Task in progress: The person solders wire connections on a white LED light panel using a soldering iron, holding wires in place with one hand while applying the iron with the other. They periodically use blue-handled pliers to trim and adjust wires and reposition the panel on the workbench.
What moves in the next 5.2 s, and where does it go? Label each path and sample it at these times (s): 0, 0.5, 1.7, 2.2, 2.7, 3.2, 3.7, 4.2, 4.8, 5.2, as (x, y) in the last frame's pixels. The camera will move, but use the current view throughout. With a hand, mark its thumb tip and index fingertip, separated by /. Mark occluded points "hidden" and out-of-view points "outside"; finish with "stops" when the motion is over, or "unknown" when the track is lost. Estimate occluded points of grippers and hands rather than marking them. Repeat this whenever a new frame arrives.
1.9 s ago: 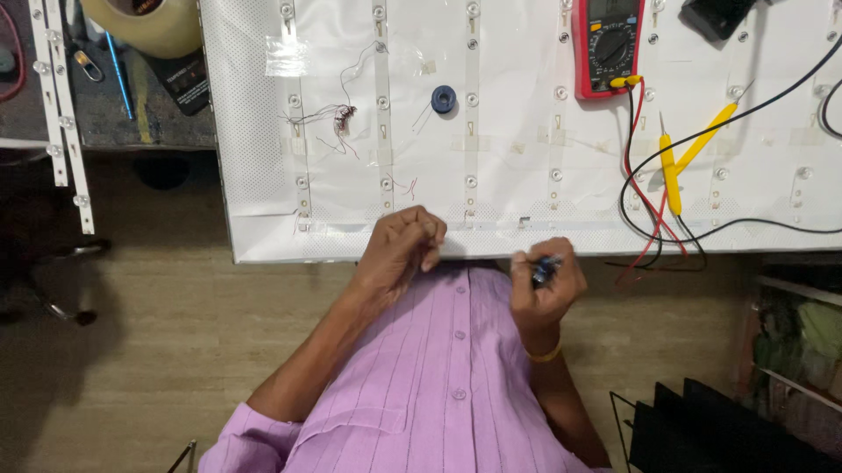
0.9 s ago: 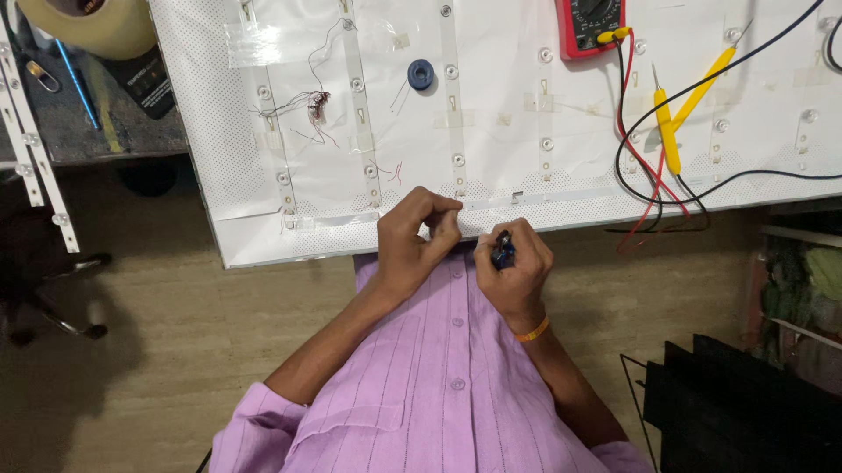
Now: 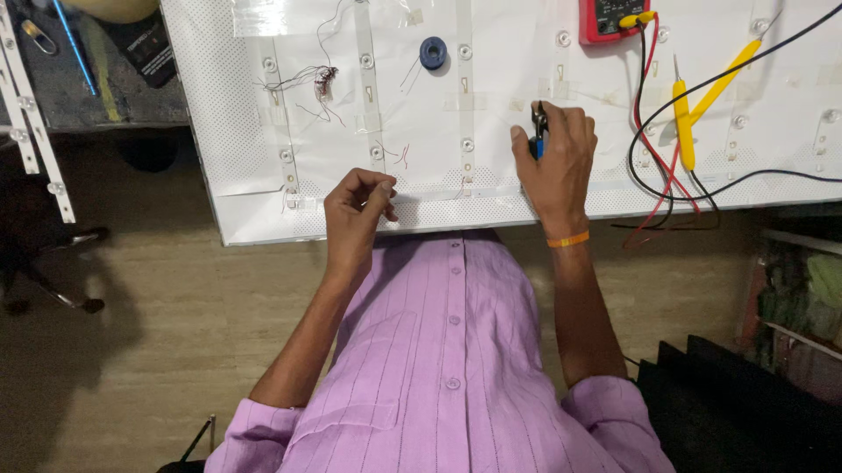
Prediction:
blue-handled cutting pliers: (538, 131) (487, 87) (500, 89) stops
green-handled soldering iron: hidden hidden hidden hidden hidden (490, 45) (475, 42) outside outside outside
left hand: (390, 183)/(394, 186) (416, 202)/(420, 199) (373, 109)/(372, 103) (382, 90)/(381, 86) (382, 83)/(378, 79) (384, 93)/(382, 90) (378, 104)/(375, 97) (402, 135)/(401, 132) (450, 155)/(447, 153) (445, 137)/(442, 136)
right hand: (514, 131)/(535, 103) (462, 92)/(478, 54) unknown

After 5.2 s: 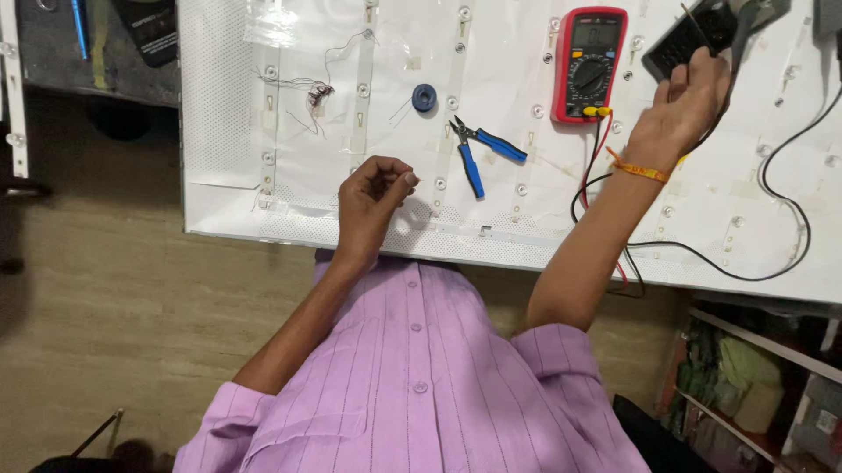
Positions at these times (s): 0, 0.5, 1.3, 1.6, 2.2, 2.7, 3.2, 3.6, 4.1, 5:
blue-handled cutting pliers: (474, 143) (474, 143) (474, 143) (474, 143) (474, 143) (527, 133) (471, 219) (461, 222) (465, 224) (503, 264)
short red wire piece: hidden hidden (424, 215) (434, 215) hidden hidden (458, 187) (452, 188) (454, 191) hidden
left hand: (411, 176)/(409, 174) (418, 184)/(417, 181) (419, 215)/(422, 200) (430, 221)/(434, 201) (413, 177)/(413, 173) (413, 159)/(415, 155) (448, 178)/(454, 175) (445, 186)/(450, 183) (449, 190)/(455, 186) (445, 205)/(444, 196)
right hand: (716, 25)/(733, 24) (658, 38)/(664, 44) (433, 210)/(437, 209) (444, 210)/(441, 212) (453, 165)/(491, 120) (531, 138)/(530, 105) (455, 221)/(471, 192) (444, 222)/(462, 194) (450, 222)/(464, 199) (479, 242)/(499, 249)

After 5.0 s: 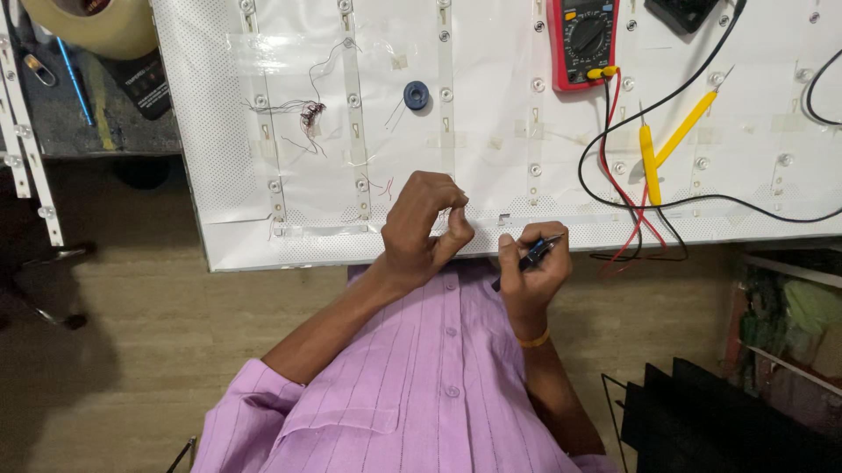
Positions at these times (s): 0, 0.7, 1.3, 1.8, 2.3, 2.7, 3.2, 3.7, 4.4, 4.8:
blue-handled cutting pliers: (533, 255) (522, 242) (505, 240) (495, 232) (473, 226) (461, 236) (458, 244) (453, 249) (490, 249) (492, 244)
short red wire piece: (388, 188) (388, 188) hidden hidden (423, 193) (443, 211) hidden hidden (443, 208) (439, 201)
left hand: (461, 207)/(458, 198) (466, 169)/(468, 138) (398, 196)/(388, 191) (407, 200)/(397, 196) (418, 190)/(423, 189) (439, 216)/(441, 207) (434, 224)/(436, 215) (435, 236)/(430, 227) (439, 214)/(435, 207) (430, 205)/(434, 194)
right hand: (504, 235)/(527, 240) (497, 228)/(516, 223) (480, 230)/(494, 221) (467, 226)/(475, 207) (453, 226)/(465, 206) (451, 231)/(455, 204) (446, 241)/(451, 218) (444, 246)/(451, 232) (465, 232)/(482, 237) (470, 229)/(482, 224)

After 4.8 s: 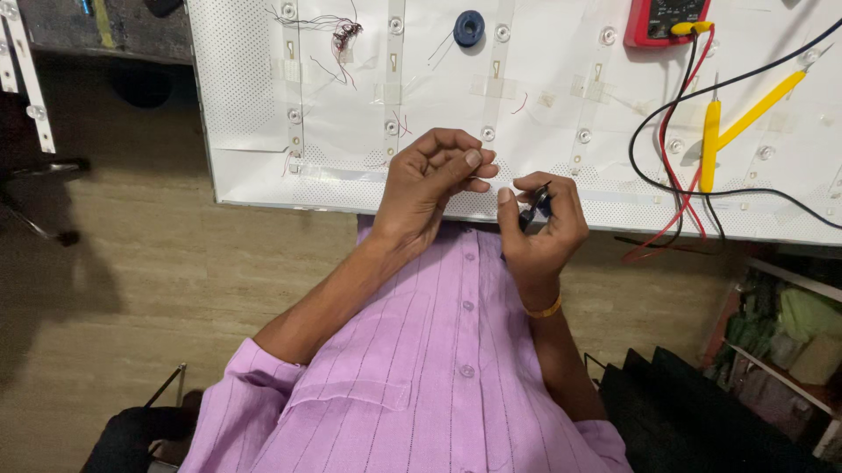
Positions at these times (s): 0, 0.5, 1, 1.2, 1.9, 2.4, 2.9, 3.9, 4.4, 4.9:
blue-handled cutting pliers: (534, 208) (534, 204) (536, 197) (535, 199) (510, 206) (509, 207) (503, 214) (514, 228) (505, 232) (518, 244)
short red wire piece: (482, 152) (496, 174) (500, 183) (498, 186) (501, 174) hidden hidden (506, 209) hidden hidden
left hand: (471, 156)/(474, 144) (479, 169)/(485, 162) (488, 191)/(495, 170) (479, 188)/(484, 174) (490, 171)/(497, 165) (489, 176)/(499, 170) (480, 187)/(487, 182) (494, 200)/(500, 188) (492, 210)/(495, 203) (508, 229)/(503, 225)
right hand: (507, 189)/(522, 185) (501, 180)/(519, 182) (506, 185)/(521, 181) (511, 189)/(515, 182) (499, 202)/(514, 182) (498, 200)/(513, 182) (492, 207)/(506, 195) (498, 210)/(513, 208) (488, 210)/(504, 209) (494, 222)/(515, 225)

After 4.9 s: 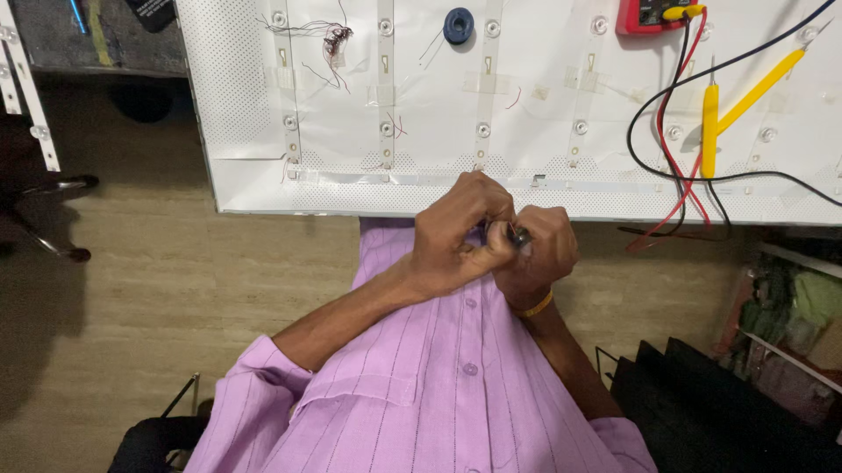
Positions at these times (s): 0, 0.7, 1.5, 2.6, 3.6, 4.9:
blue-handled cutting pliers: (520, 238) (532, 233) (547, 235) (503, 238) (537, 215) (505, 222)
short red wire piece: (401, 126) (401, 126) (401, 126) hidden (482, 158) hidden
left hand: (508, 224)/(502, 220) (469, 178)/(467, 168) (509, 113)/(526, 89) (399, 141)/(400, 123) (482, 173)/(484, 171) (487, 203)/(476, 198)
right hand: (495, 217)/(516, 219) (508, 207)/(528, 216) (521, 209)/(542, 213) (485, 248)/(478, 221) (519, 206)/(529, 193) (495, 214)/(508, 214)

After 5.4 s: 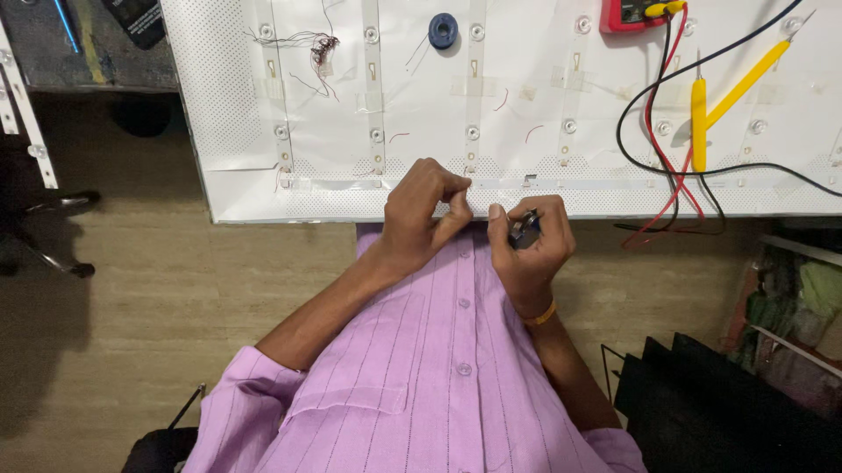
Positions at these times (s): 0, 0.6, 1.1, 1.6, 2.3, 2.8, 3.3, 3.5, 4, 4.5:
blue-handled cutting pliers: (524, 229) (502, 227) (499, 230) (528, 252) (514, 236) (529, 215) (531, 202) (511, 223) (514, 211) (503, 204)
short red wire piece: (466, 176) hidden hidden hidden (465, 145) (475, 157) (488, 171) (472, 158) (496, 179) (488, 170)
left hand: (463, 193)/(461, 186) (482, 211)/(475, 210) (482, 218)/(475, 215) (456, 201)/(446, 198) (461, 156)/(462, 149) (468, 163)/(469, 158) (481, 180)/(487, 178) (467, 167)/(476, 169) (477, 171)/(485, 167) (473, 172)/(476, 160)
right hand: (499, 206)/(515, 214) (479, 206)/(496, 204) (478, 213)/(495, 207) (505, 217)/(527, 242) (489, 247)/(495, 217) (491, 182)/(513, 187) (498, 183)/(516, 180) (499, 213)/(496, 193) (492, 213)/(519, 185) (487, 201)/(505, 176)

